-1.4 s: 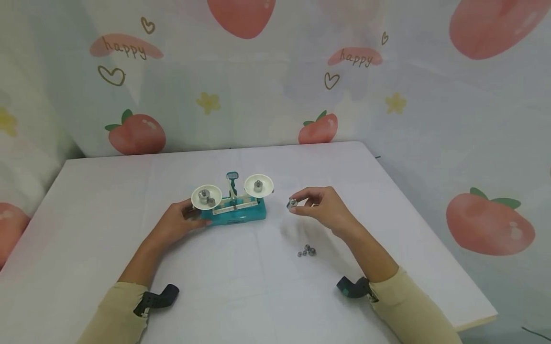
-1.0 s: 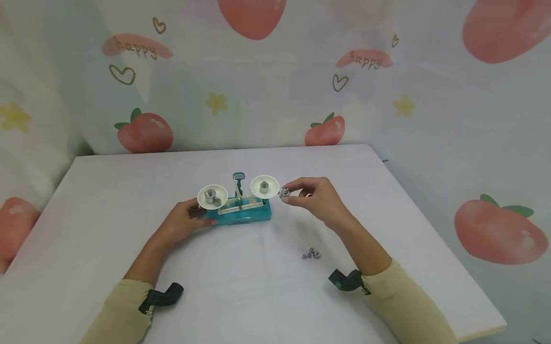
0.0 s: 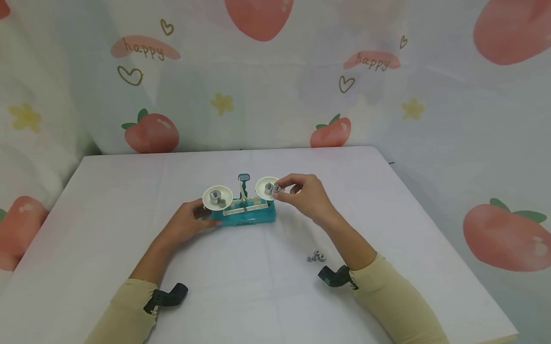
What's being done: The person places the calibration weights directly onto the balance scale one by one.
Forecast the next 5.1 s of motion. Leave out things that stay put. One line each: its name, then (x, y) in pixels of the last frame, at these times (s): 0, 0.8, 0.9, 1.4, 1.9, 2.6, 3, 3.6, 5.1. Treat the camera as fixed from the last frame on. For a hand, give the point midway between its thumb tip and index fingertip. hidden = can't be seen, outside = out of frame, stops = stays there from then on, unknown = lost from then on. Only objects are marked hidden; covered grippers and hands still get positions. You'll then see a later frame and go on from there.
right hand: (285, 190) (279, 191) (279, 191) (278, 191) (279, 191) (286, 193) (291, 197) (307, 217) (333, 255)

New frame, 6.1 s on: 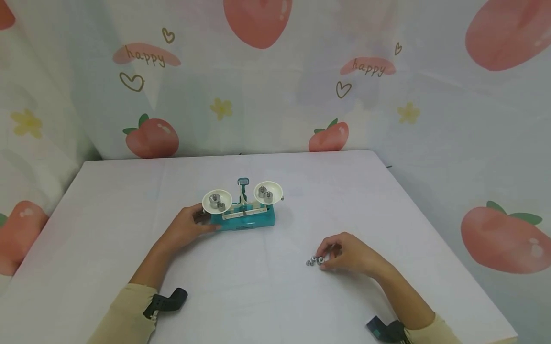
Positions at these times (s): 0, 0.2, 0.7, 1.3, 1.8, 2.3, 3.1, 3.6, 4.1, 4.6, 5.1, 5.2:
medium silver calibration weight: (320, 260) (320, 260) (321, 255) (323, 249) (320, 237) (312, 221) (302, 198) (291, 191) (283, 190) (278, 187) (274, 187) (273, 187)
right hand: (329, 263) (329, 263) (330, 257) (332, 252) (329, 238) (321, 222) (310, 200) (300, 192) (291, 190) (286, 186) (282, 186) (281, 186)

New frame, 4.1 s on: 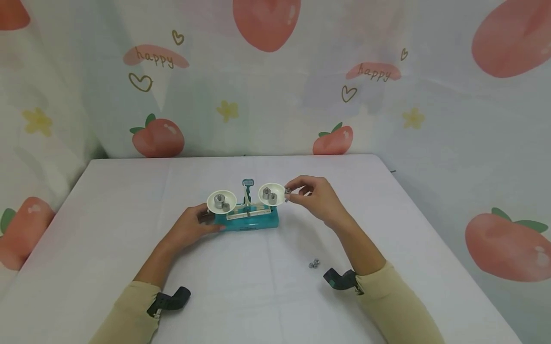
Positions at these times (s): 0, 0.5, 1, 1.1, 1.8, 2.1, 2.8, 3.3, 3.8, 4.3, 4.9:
medium silver calibration weight: (288, 192) (282, 189) (279, 188) (277, 188) (273, 187) (273, 187) (272, 192) stops
right hand: (296, 192) (290, 188) (286, 188) (286, 187) (282, 186) (281, 186) (281, 189) (286, 188) (290, 190) (293, 189) (299, 205)

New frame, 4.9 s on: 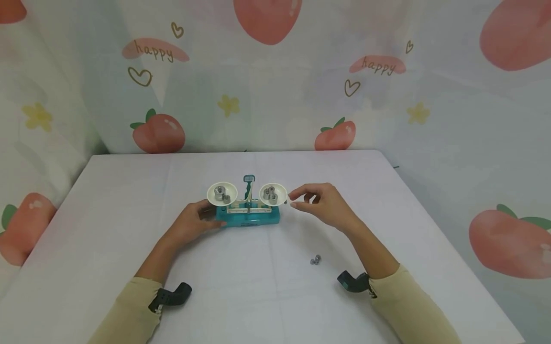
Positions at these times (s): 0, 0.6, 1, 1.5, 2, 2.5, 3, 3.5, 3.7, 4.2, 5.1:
small silver calibration weight: (318, 258) (318, 258) (318, 258) (318, 258) (318, 258) (318, 258) (318, 258) (318, 259) (318, 259) (318, 253) (316, 242)
right hand: (301, 201) (317, 220) (326, 233) (328, 249) (329, 258) (329, 259) (326, 259) (327, 261) (328, 261) (326, 254) (324, 242)

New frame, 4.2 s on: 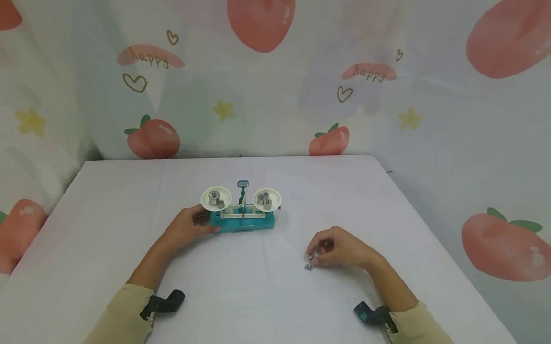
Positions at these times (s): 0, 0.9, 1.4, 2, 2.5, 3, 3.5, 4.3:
small silver calibration weight: (312, 257) (310, 246) (307, 227) (295, 204) (287, 198) (278, 194) (271, 193) (270, 194)
right hand: (321, 258) (318, 247) (316, 228) (303, 206) (294, 198) (286, 194) (279, 193) (280, 194)

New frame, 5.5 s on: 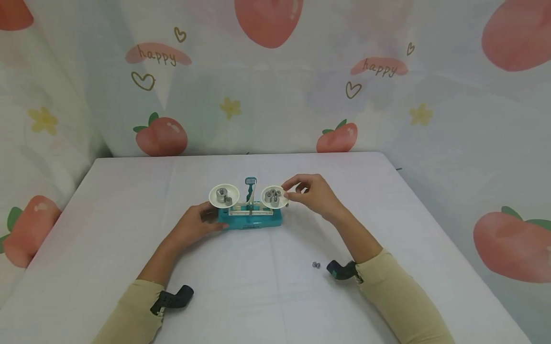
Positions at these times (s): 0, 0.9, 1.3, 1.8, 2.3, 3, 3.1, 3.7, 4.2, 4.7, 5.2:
right hand: (294, 192) (306, 207) (312, 221) (317, 239) (326, 255) (327, 266) stops

